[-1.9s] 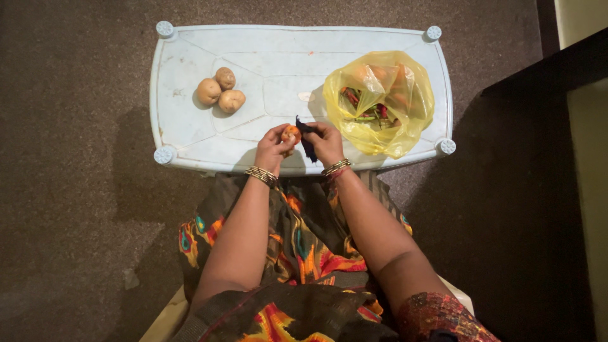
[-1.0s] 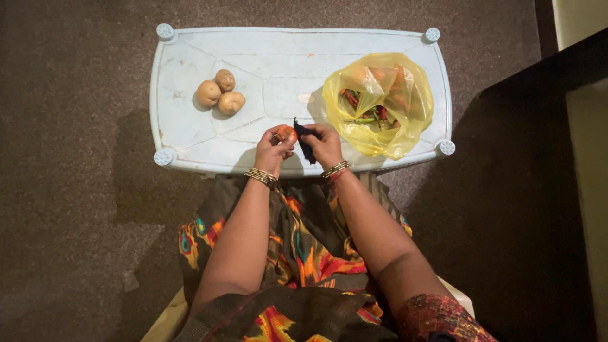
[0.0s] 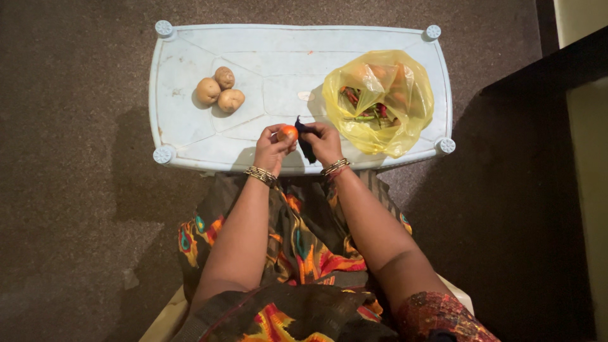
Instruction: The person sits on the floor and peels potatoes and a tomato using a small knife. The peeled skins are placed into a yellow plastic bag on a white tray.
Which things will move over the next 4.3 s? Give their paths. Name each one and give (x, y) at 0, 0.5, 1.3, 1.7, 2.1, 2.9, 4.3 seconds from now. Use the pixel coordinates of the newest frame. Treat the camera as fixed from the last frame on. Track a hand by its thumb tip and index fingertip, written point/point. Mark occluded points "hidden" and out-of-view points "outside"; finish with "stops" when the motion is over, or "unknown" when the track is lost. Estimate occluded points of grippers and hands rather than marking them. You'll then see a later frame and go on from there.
small red tomato: (288, 134) (288, 129) (287, 123) (288, 124) (282, 118) (289, 120) (285, 115)
black cloth: (305, 138) (311, 134) (300, 118) (302, 115) (296, 116) (301, 119) (301, 120)
left hand: (290, 136)/(283, 127) (282, 127)/(283, 123) (280, 108)/(285, 110) (282, 111)/(284, 113) (287, 119)/(277, 107) (292, 119)/(287, 107) (290, 119)/(282, 104)
right hand: (304, 134)/(303, 128) (312, 128)/(311, 122) (302, 116)/(301, 107) (303, 117)/(299, 112) (296, 115)/(293, 112) (302, 115)/(299, 108) (299, 115)/(298, 110)

